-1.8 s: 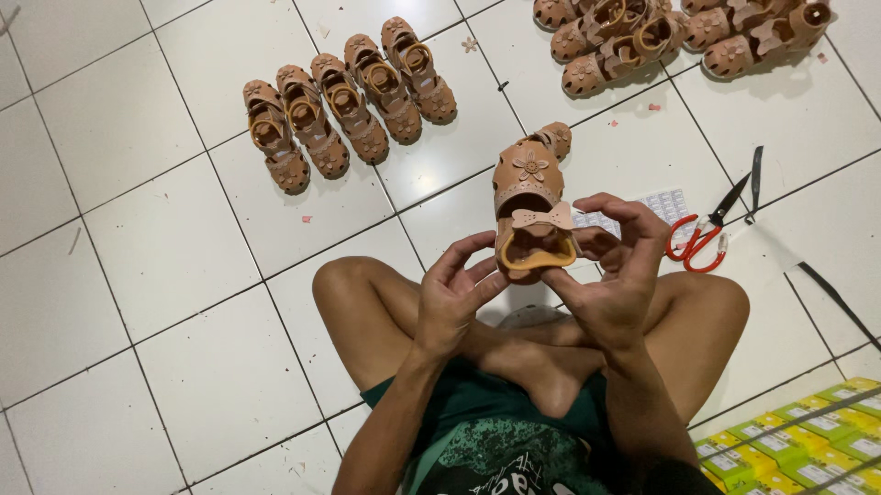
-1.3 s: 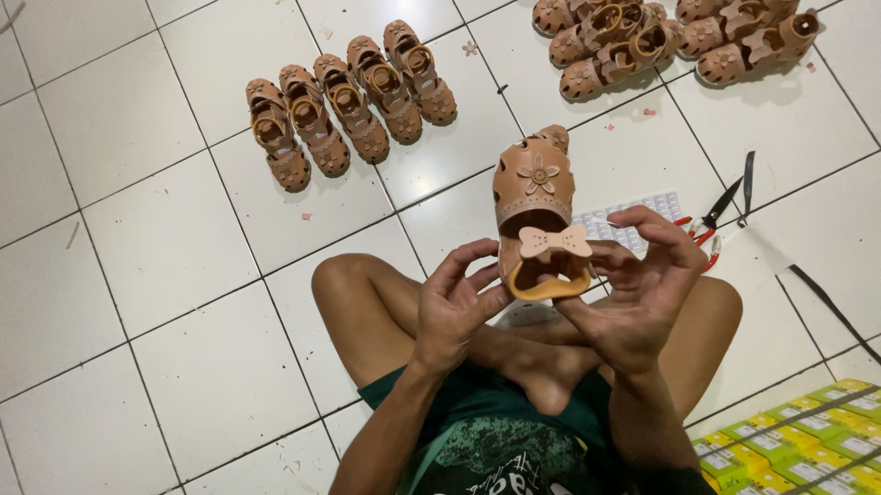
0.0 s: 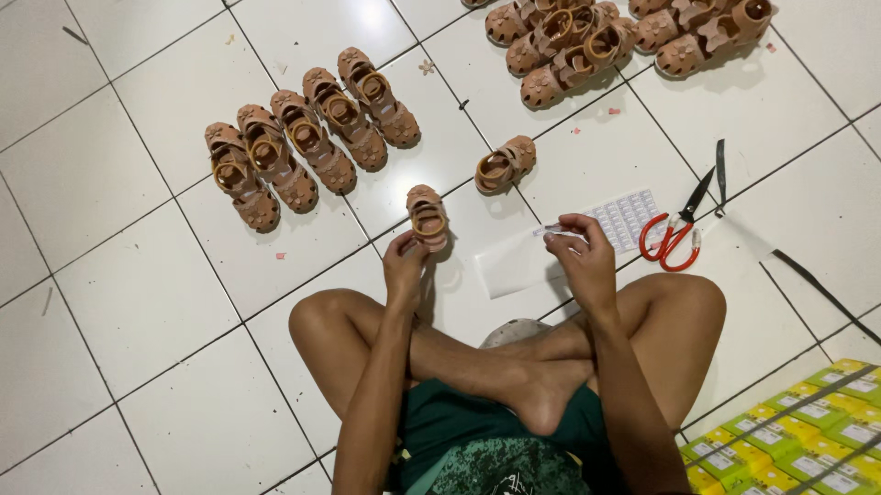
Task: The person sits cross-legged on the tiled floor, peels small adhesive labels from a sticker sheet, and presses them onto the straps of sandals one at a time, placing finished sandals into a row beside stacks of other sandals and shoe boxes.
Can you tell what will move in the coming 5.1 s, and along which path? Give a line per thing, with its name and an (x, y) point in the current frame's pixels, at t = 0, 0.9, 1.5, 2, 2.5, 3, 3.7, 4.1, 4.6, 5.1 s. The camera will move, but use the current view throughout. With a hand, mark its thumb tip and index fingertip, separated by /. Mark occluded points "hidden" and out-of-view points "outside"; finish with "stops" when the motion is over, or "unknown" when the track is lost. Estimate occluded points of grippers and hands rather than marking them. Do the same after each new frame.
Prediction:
tan sandal with flower and bow: (428, 217) (459, 229) (471, 234) stops
small adhesive label: (549, 228) (470, 233) (473, 239) (473, 239) (469, 237) (471, 237) (471, 236) (470, 237) (472, 237) hidden
left hand: (426, 248)/(414, 235) (461, 265)/(467, 242) (471, 272)/(470, 256) (466, 275)/(468, 264) (469, 271)/(469, 257) (462, 277)/(471, 258) (467, 268)/(472, 252) (468, 269)/(473, 255) (464, 270)/(471, 250) (470, 267)/(477, 248)
right hand: (550, 239)/(561, 220) (479, 227)/(481, 224) (481, 239)/(490, 241) stops

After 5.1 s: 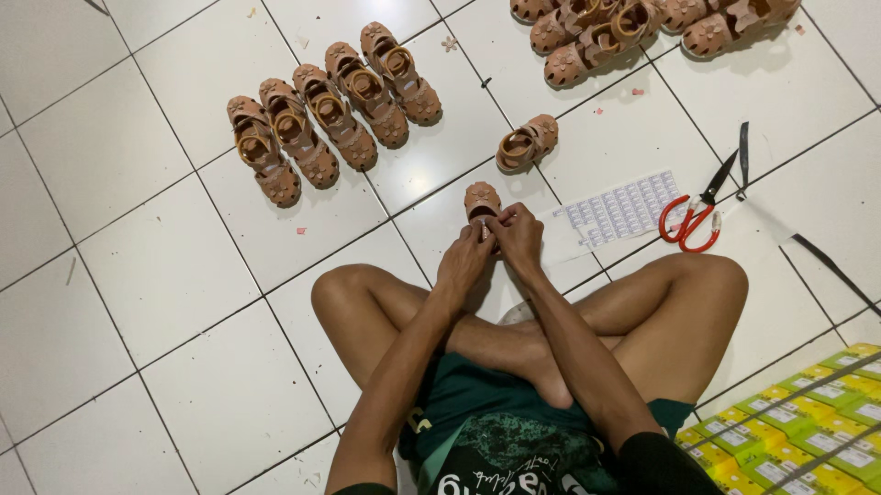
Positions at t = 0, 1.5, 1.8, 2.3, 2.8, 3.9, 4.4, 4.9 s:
tan sandal with flower and bow: (483, 216) (483, 219) (484, 222) (483, 226) (461, 244) (185, 174) (199, 148) (195, 135)
left hand: (479, 251)/(487, 232) (479, 253)/(487, 228) (479, 259)/(485, 241) (481, 255)/(466, 222) (465, 254)/(462, 235) (225, 179)/(224, 174) (234, 164)/(221, 152) (324, 197)/(274, 206)
right hand: (488, 219)/(501, 221) (486, 218)/(503, 212) (496, 217)/(511, 214) (499, 217)/(502, 207) (482, 247)/(487, 230) (456, 294)/(452, 284) (475, 310)/(472, 299) (443, 303)/(443, 290)

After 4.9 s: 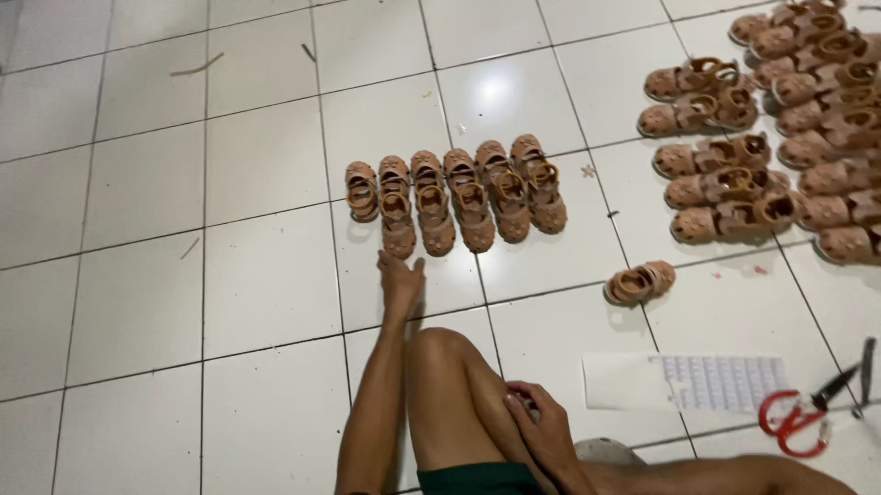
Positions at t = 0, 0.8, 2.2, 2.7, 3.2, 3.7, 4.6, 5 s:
tan sandal with flower and bow: (639, 283) (639, 283) (604, 258) (585, 276) stops
white sticker sheet: (684, 382) (684, 382) (684, 382) (682, 360) (674, 349) (675, 351) (667, 351) (666, 349)
left hand: (423, 258)/(376, 250) (590, 346)/(588, 313) (599, 272)/(588, 274) (594, 338)/(591, 316) (582, 351)/(581, 327) (578, 355)/(577, 325) (596, 359)/(603, 339) (593, 356)/(600, 336)
right hand: (508, 398)/(509, 384) (692, 388)/(694, 379) (691, 360)/(698, 351) (637, 363)/(662, 345) (621, 366)/(642, 343) (619, 365)/(635, 344) (605, 348)/(619, 334) (609, 347)/(622, 331)

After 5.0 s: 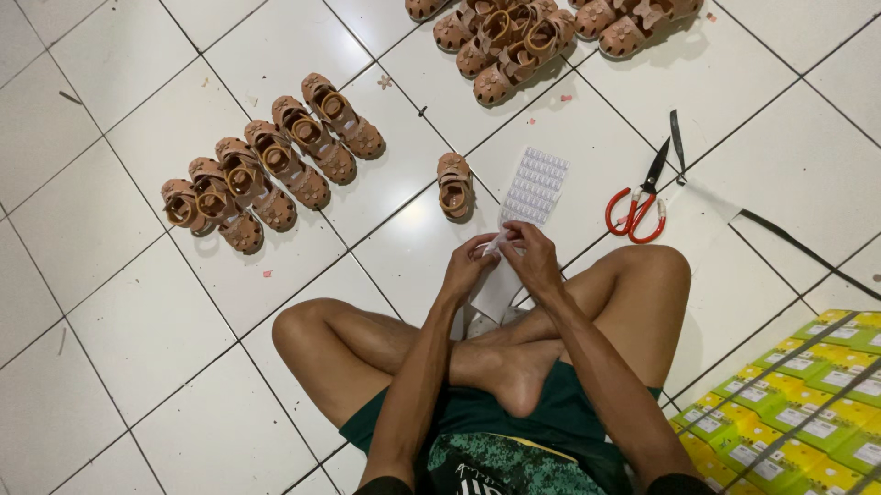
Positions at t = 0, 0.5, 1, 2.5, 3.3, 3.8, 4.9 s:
tan sandal with flower and bow: (454, 187) (454, 187) (455, 184) (457, 228) stops
small adhesive label: hidden (495, 245) (518, 229) (479, 223) (463, 231) stops
left hand: (497, 256)/(498, 235) (496, 256)/(497, 237) (471, 223)/(442, 179) (460, 266)/(465, 247) (467, 269)/(473, 244) (464, 269)/(468, 242) (464, 268)/(460, 235)
right hand: (502, 242)/(507, 223) (499, 246)/(505, 239) (517, 227)/(526, 223) (487, 221)/(493, 214) (467, 230)/(482, 229) stops

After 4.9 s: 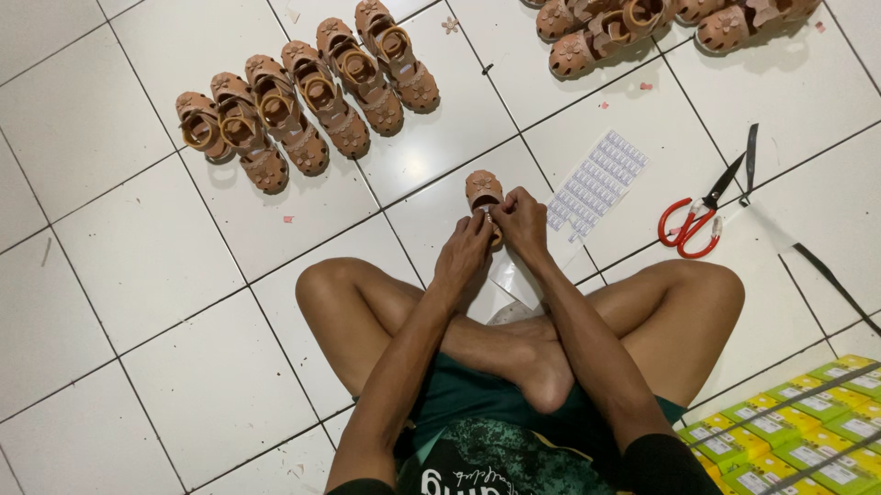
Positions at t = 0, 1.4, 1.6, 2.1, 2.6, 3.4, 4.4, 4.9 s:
tan sandal with flower and bow: (485, 206) (489, 200) (476, 216) (223, 189) (230, 160) (212, 133) stops
pair of tan sandals with white soles: (754, 19) (754, 19) (754, 19) (754, 19) (754, 19) (754, 19) (754, 19) (717, 19)
left hand: (485, 250)/(488, 216) (490, 240)/(475, 200) (465, 238)/(452, 221) (231, 217)/(227, 206) (241, 177)/(241, 173) (361, 200)/(312, 165) (609, 127)/(629, 86) (694, 39)/(712, 8)
right hand: (492, 208)/(506, 211) (508, 196)/(511, 174) (498, 203)/(491, 181) (443, 233)/(424, 229) (450, 289)/(442, 267) (486, 256)/(492, 223) (576, 196)/(600, 177) (549, 204)/(568, 178)

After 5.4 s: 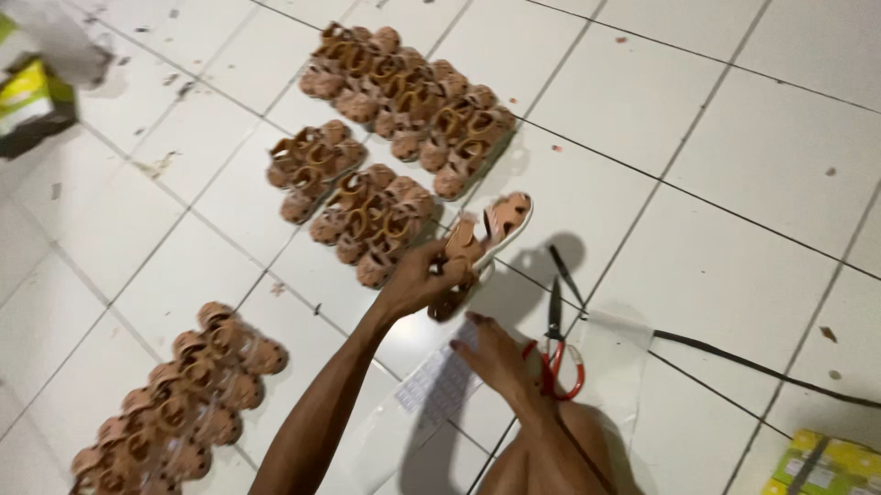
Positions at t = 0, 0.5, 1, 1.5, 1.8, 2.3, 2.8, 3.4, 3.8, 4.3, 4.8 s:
white sticker sheet: (427, 392) (427, 392) (427, 392) (427, 392) (427, 392) (427, 392) (439, 367) (437, 371) (431, 388) stops
pair of tan sandals with white soles: (478, 253) (348, 395) (366, 396) (381, 374) (364, 381) (357, 359) stops
left hand: (461, 270)/(455, 265) (320, 413)/(347, 379) (332, 413)/(368, 374) (349, 375)/(369, 363) (336, 368)/(362, 357) (363, 362)/(346, 345) (443, 386)/(428, 372) (443, 378)/(428, 362) (445, 379)/(438, 360) (446, 379)/(439, 360) (439, 372)/(441, 369)
right hand: (454, 342)/(470, 313) (445, 384)/(436, 362) (460, 370)/(461, 347) (453, 373)/(457, 350) (450, 376)/(455, 352) (463, 364)/(460, 341) (452, 374)/(444, 345) (452, 373)/(445, 342) (449, 377)/(446, 348) (446, 376)/(444, 355) (445, 376)/(446, 359)

